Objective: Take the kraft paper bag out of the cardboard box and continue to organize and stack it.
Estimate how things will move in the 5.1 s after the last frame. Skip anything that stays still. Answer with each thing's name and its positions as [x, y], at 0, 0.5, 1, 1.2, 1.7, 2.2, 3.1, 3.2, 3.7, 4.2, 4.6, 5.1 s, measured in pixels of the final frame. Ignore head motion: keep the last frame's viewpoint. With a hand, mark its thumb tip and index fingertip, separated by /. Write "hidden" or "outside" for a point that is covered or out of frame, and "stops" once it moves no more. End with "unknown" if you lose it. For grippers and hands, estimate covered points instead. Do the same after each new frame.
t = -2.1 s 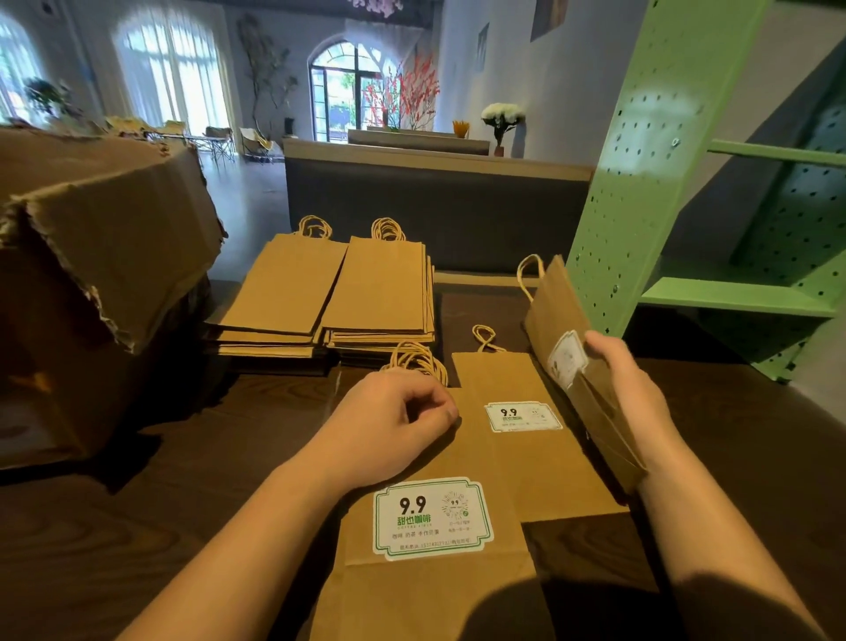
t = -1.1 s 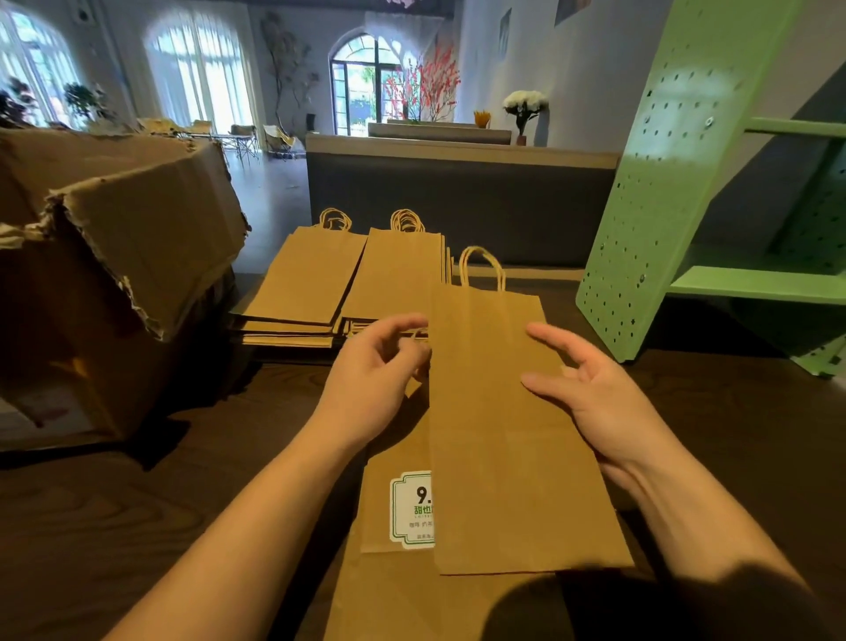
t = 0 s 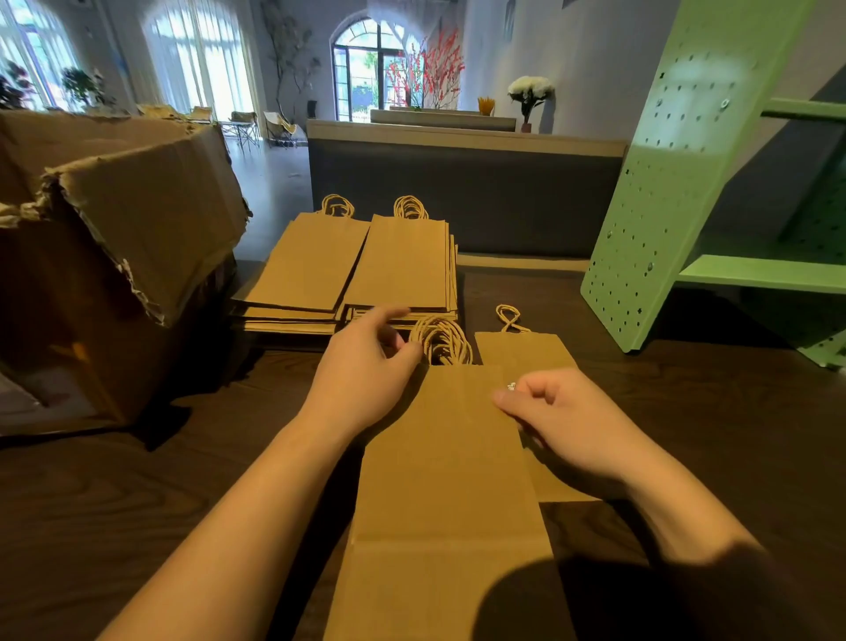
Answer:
kraft paper bag with label: [529, 363] [529, 363] [545, 410] [550, 410] [566, 396] [548, 369] [485, 410] [461, 407] [461, 498] [450, 511] [448, 512] [434, 491]
left hand: [419, 336]/[416, 304] [442, 349]/[457, 346] [456, 367]/[462, 364] [453, 365]/[462, 363] [454, 367]/[463, 364] [454, 366]/[483, 377] [423, 309]/[435, 309] [418, 312]/[413, 279] [425, 342]/[433, 318] [413, 355]/[430, 352] [414, 362]/[428, 366] [378, 347]/[400, 361]
right hand: [492, 387]/[521, 427] [501, 410]/[527, 379] [507, 402]/[535, 383] [506, 405]/[538, 383] [554, 363]/[570, 382] [549, 336]/[518, 345] [533, 368]/[548, 292] [537, 376]/[552, 283] [520, 450]/[472, 360] [481, 416]/[450, 387] [495, 417]/[468, 412] [538, 344]/[531, 387]

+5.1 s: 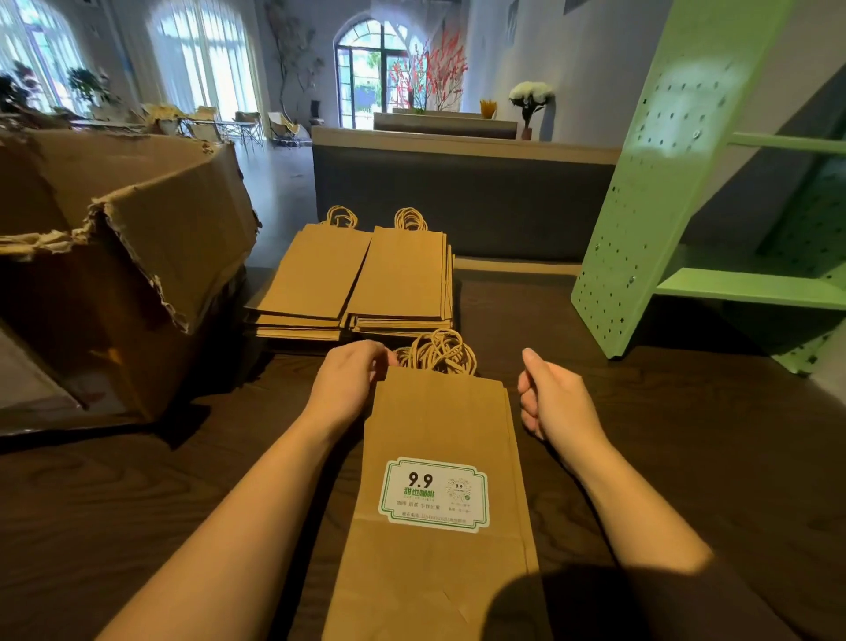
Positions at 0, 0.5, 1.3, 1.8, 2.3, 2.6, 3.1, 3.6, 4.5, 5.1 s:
small bunch of kraft paper bags: hidden hidden outside outside outside outside outside outside outside [497, 244]
left hand: [379, 353]/[399, 366] [354, 305]/[343, 336] [15, 265]/[19, 283] [75, 273]/[52, 276] [76, 317]/[55, 325] [98, 279]/[59, 295] [92, 306]/[69, 305] [28, 178]/[30, 164] [52, 45]/[50, 64] [452, 246]/[451, 244]
right hand: [524, 352]/[517, 391] [469, 243]/[466, 288] [77, 248]/[114, 260] [119, 233]/[145, 237] [135, 280]/[156, 287] [106, 310]/[126, 302] [101, 307]/[129, 296] [65, 181]/[156, 151] [128, 63]/[158, 87] [503, 242]/[517, 253]

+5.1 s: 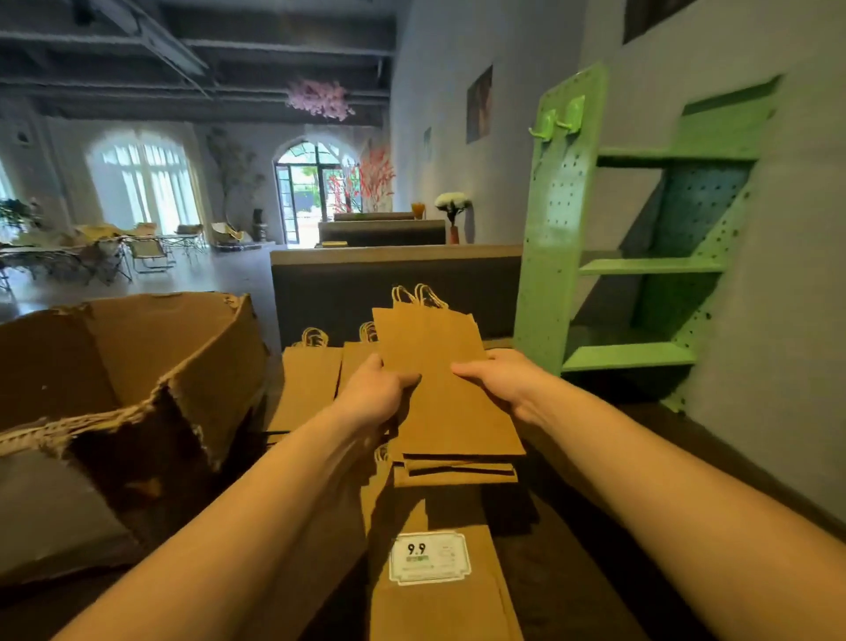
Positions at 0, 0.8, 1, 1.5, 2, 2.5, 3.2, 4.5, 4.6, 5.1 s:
small bunch of kraft paper bags: [443, 390] [552, 488] [533, 484] hidden hidden hidden hidden hidden hidden hidden
kraft paper bag with label: hidden hidden hidden [519, 467] [459, 438] [427, 468] [436, 529] [429, 543] stops
left hand: [414, 372]/[413, 369] [486, 422]/[483, 403] [442, 399]/[461, 395] [448, 458]/[449, 457] [414, 408]/[418, 392] [387, 414]/[380, 396] [390, 429]/[397, 433] [439, 461]/[426, 472] [453, 484]/[431, 486] [454, 494]/[433, 487]
right hand: [447, 364]/[457, 366] [488, 486]/[505, 451] [470, 471]/[502, 437] [474, 436]/[499, 417] [452, 402]/[443, 402] [445, 420]/[451, 390] [444, 452]/[434, 430] [481, 478]/[520, 424] [486, 476]/[519, 425] [524, 427]/[526, 417]

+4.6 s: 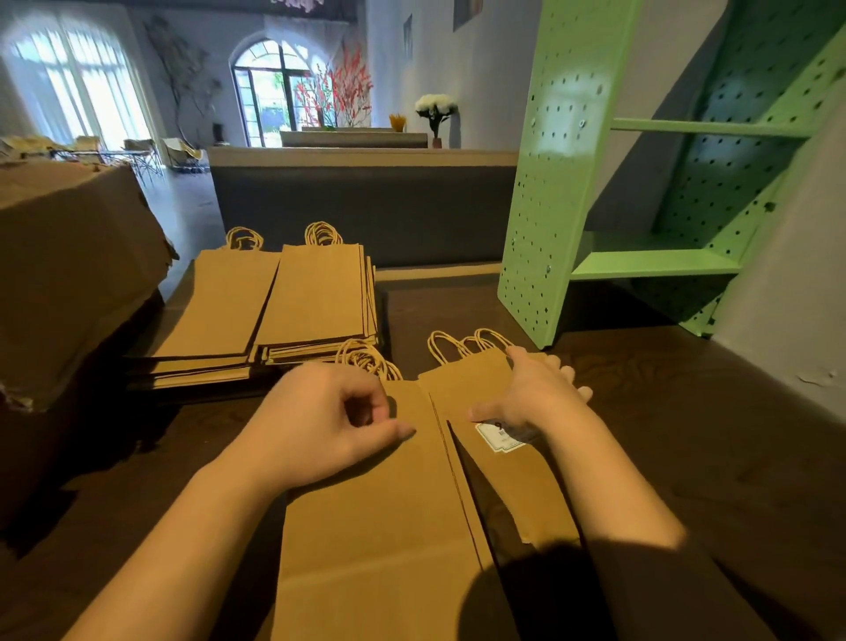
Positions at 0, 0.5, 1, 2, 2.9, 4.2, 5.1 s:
kraft paper bag with label: [509, 443] [526, 428] [458, 439] [382, 517] [377, 515] [377, 515] hidden
kraft paper bag with label: hidden hidden hidden [538, 447] [520, 440] [444, 391] [393, 512]
left hand: [416, 428]/[383, 430] [418, 443]/[387, 431] [330, 308]/[356, 369] [345, 355]/[332, 379] [400, 393]/[404, 396] [378, 318]/[398, 350] [332, 365]/[326, 379]
right hand: [466, 413]/[512, 348] [520, 350]/[521, 338] [445, 351]/[434, 326] [403, 387]/[401, 369] [457, 407]/[515, 358] [410, 315]/[382, 358] [400, 386]/[395, 363]

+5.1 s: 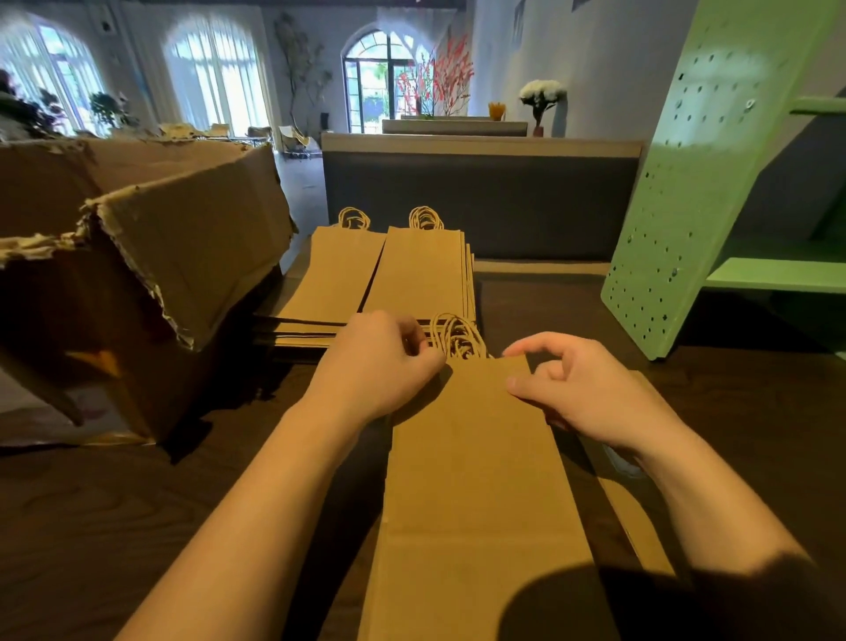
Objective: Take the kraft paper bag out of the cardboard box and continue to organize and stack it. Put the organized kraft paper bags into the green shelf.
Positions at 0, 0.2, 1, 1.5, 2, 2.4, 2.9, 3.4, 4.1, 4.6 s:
kraft paper bag with label: [482, 502] [480, 502] [481, 532] [481, 532] [481, 532] hidden hidden hidden hidden hidden
kraft paper bag with label: [634, 496] [634, 496] [660, 480] [701, 459] [622, 395] [514, 543] [492, 551] hidden hidden hidden
stack of kraft paper bags: [476, 522] [476, 522] [476, 522] [476, 522] [476, 522] [476, 522] [486, 547] [517, 542] [571, 416] [570, 438]
left hand: [436, 347]/[429, 360] [442, 343]/[433, 350] [612, 373]/[577, 376] [639, 374]/[627, 372] [544, 272]/[530, 301] [439, 389]/[420, 429] [419, 418]/[384, 436] [478, 482]/[478, 424] [533, 364]/[502, 328] [518, 370]/[519, 380]
right hand: [503, 377]/[499, 353] [506, 370]/[503, 348] [608, 403]/[650, 383] [660, 381]/[672, 378] [634, 309]/[632, 287] [544, 389]/[547, 367] [533, 422]/[547, 394] [559, 486]/[539, 447] [606, 378]/[600, 355] [618, 357]/[604, 385]

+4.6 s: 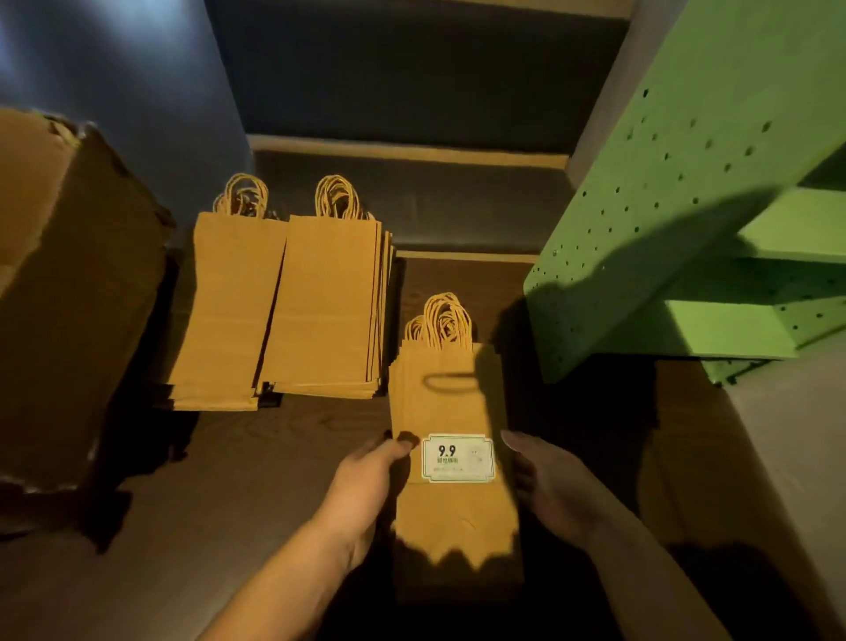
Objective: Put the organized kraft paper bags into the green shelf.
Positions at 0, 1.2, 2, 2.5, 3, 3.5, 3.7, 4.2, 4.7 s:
stack of kraft paper bags: [456, 469] [484, 440] [474, 483] [470, 483] [474, 472] [466, 461] [459, 453] [501, 519] [542, 492]
left hand: [407, 454]/[411, 450] [466, 490]/[460, 513] [441, 531]/[435, 441] [436, 518]/[436, 420] [429, 508]/[444, 414] [434, 522]/[405, 401] [394, 525]/[267, 464] [485, 456]/[436, 433] [541, 407]/[485, 385]
right hand: [497, 437]/[488, 437] [493, 449]/[496, 406] [521, 517]/[515, 450] [525, 510]/[510, 446] [515, 500]/[517, 447] [488, 474]/[467, 437] [495, 479]/[484, 442] [511, 519]/[489, 464] [584, 369]/[544, 380]

